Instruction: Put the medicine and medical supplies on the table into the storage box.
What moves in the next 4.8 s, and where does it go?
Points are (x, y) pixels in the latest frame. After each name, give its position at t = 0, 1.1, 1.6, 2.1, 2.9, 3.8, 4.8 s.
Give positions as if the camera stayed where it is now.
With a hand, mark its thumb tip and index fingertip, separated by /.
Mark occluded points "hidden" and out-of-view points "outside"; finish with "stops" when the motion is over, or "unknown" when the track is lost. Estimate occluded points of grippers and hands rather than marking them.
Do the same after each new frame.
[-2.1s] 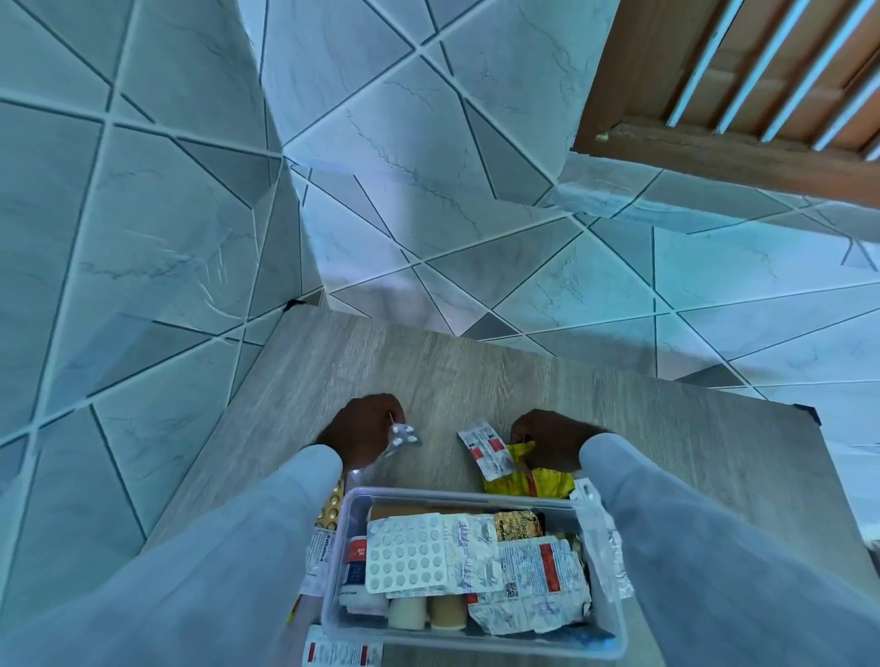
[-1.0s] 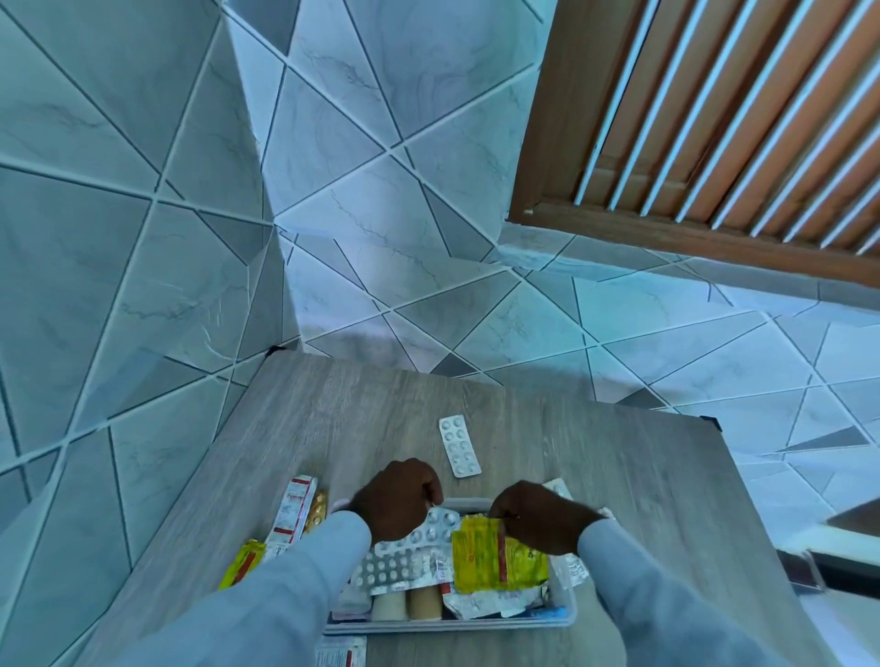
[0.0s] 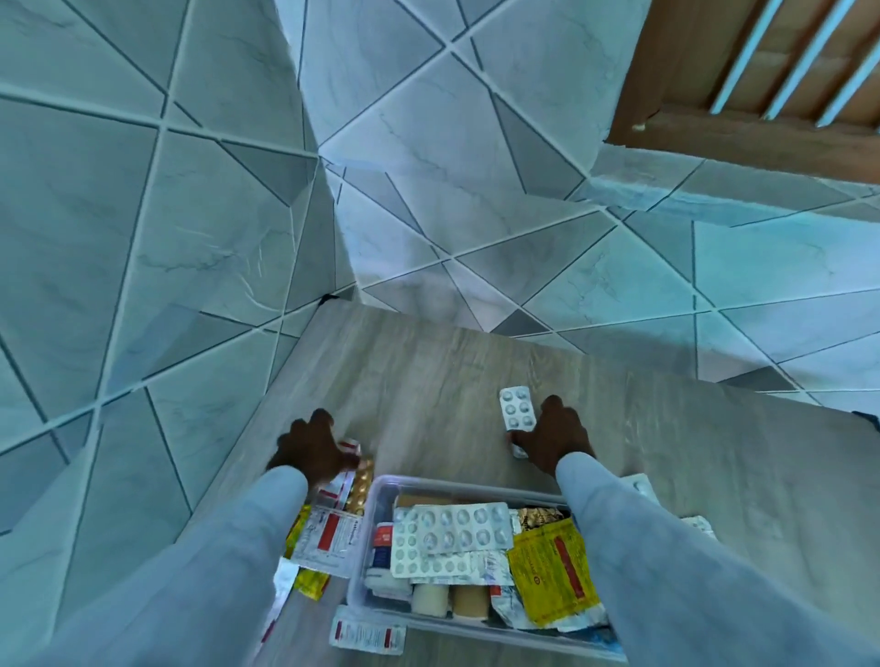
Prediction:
white ten-pill blister strip: (518, 415) (425, 544) (430, 542) (434, 548) (437, 531) stops
white and red medicine carton: (340, 472) (368, 550) (372, 568) (384, 572) hidden (377, 550) (377, 550)
bunch of yellow and white medicine packets: (316, 543) (316, 543) (316, 543) (316, 543) (293, 538) (274, 486) (555, 574)
left hand: (363, 462)/(329, 424) (366, 512)/(376, 497) (356, 552)/(388, 512) (375, 554)/(392, 497) (290, 568)/(276, 483) (256, 475)/(253, 463) (510, 558)/(518, 543)
right hand: (511, 433)/(544, 410) (438, 558)/(459, 557) (426, 582)/(436, 507) (441, 578)/(442, 516) (301, 530)/(311, 471) (287, 473)/(293, 473) (582, 575)/(596, 535)

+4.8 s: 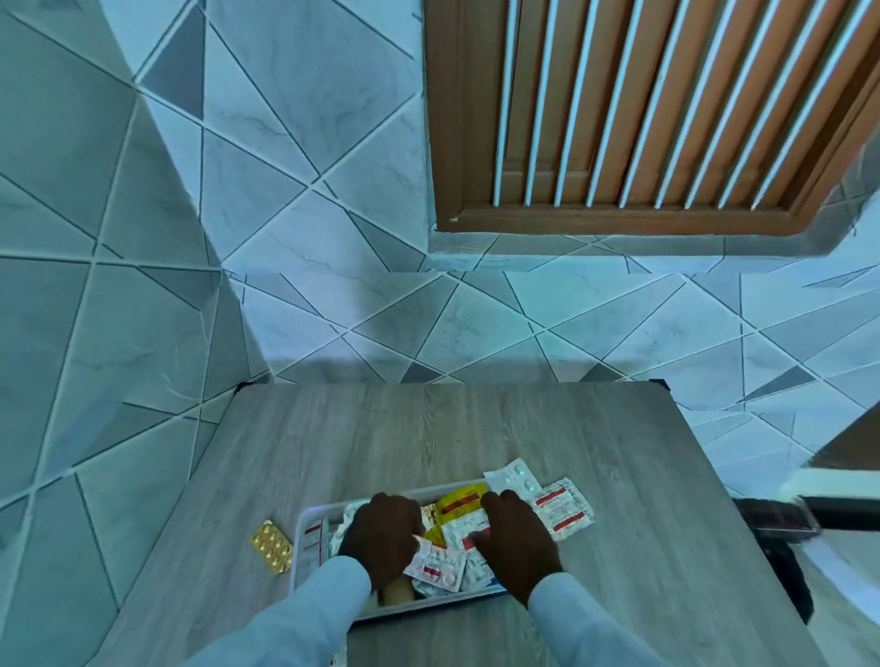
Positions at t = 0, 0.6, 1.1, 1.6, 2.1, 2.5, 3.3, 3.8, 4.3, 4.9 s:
gold blister pack: (272, 546) (272, 546) (282, 557) (273, 562) (303, 477) (401, 498) (409, 539) stops
bunch of silver and red blister packs: (545, 501) (530, 504) (535, 500) (535, 477) (487, 432) (456, 526) (462, 537) stops
small white strip with red label: (338, 655) (338, 655) (338, 655) (338, 655) (338, 655) (338, 655) (338, 655) (322, 656) (279, 663) (369, 587)
left hand: (417, 534)/(423, 523) (284, 505)/(258, 499) (299, 519)/(263, 497) (288, 520)/(270, 512) (325, 460)/(321, 430) (399, 513)/(409, 475) (381, 495)/(381, 469) (306, 658)/(285, 618) outside (329, 581)/(353, 565)
right hand: (473, 531)/(482, 501) (522, 488)/(564, 467) (514, 481)/(553, 465) (534, 450)/(535, 442) (500, 417)/(504, 407) (476, 532)/(478, 504) (507, 501)/(510, 484) (538, 548)/(514, 581) (431, 632)/(423, 664) (375, 591)/(383, 587)

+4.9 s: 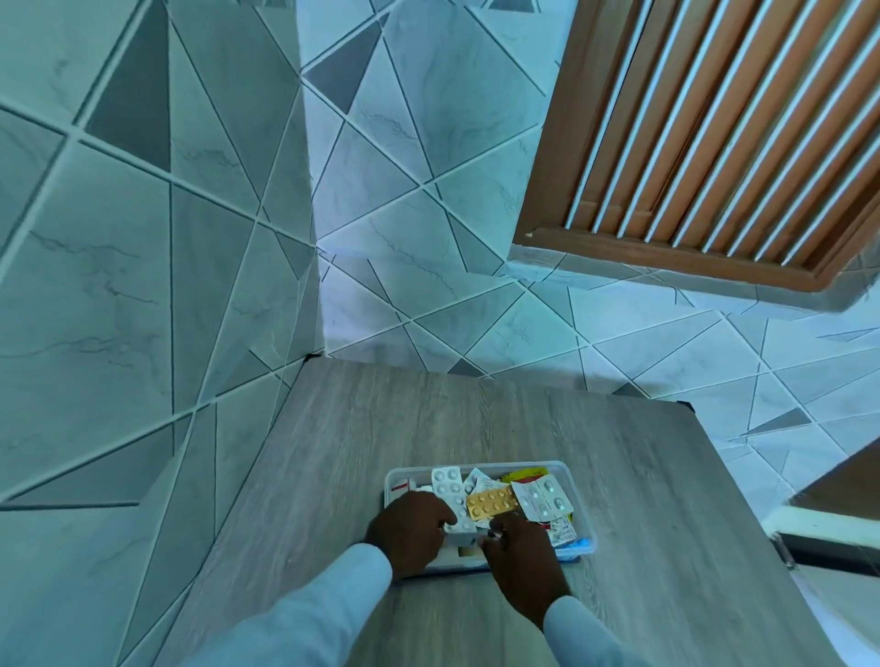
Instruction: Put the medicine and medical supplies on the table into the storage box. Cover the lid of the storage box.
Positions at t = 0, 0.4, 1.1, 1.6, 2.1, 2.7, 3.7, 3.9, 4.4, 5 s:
clear plastic storage box: (487, 517) (481, 517) (539, 492) (525, 498) (509, 504) (526, 526) (526, 526) (526, 526) (526, 526) hidden
dark grey box lid: hidden hidden (469, 539) (426, 491) (369, 428) (471, 489) (501, 495) stops
left hand: (441, 523)/(456, 514) (378, 494)/(389, 498) (403, 514)/(397, 509) unknown
right hand: (482, 535)/(485, 534) (581, 501)/(582, 491) (638, 488)/(630, 497) unknown

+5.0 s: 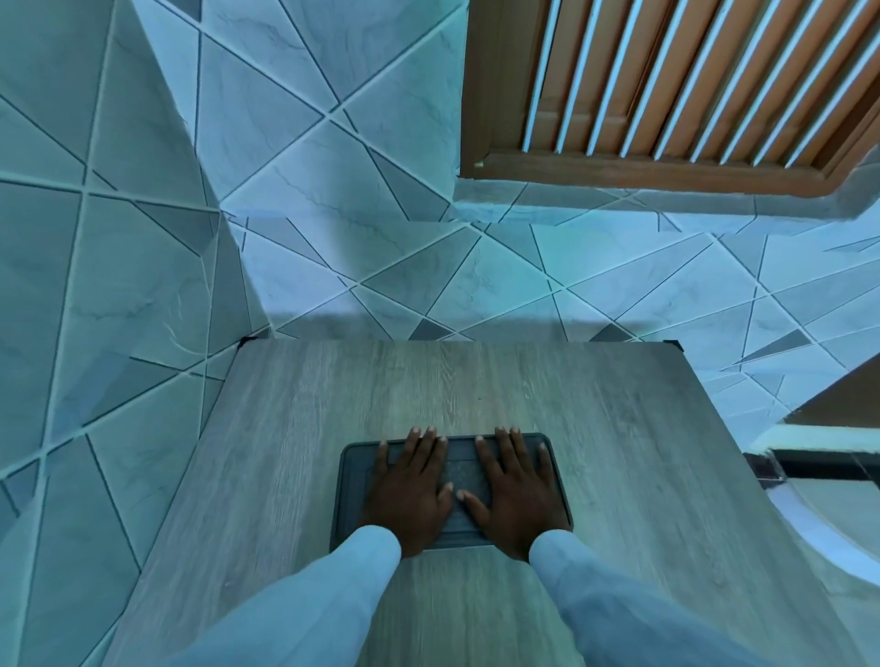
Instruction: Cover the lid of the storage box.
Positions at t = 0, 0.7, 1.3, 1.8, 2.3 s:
dark grey box lid: (451, 491) (451, 488) (451, 485) (452, 486) (432, 490)
left hand: (449, 480)/(440, 432) (456, 475)/(444, 427) (413, 470)/(395, 422) (423, 480)/(399, 439) (461, 480)/(450, 439)
right hand: (461, 487)/(483, 437) (473, 476)/(481, 435) (485, 471)/(522, 423) (486, 470)/(509, 429) (479, 482)/(493, 441)

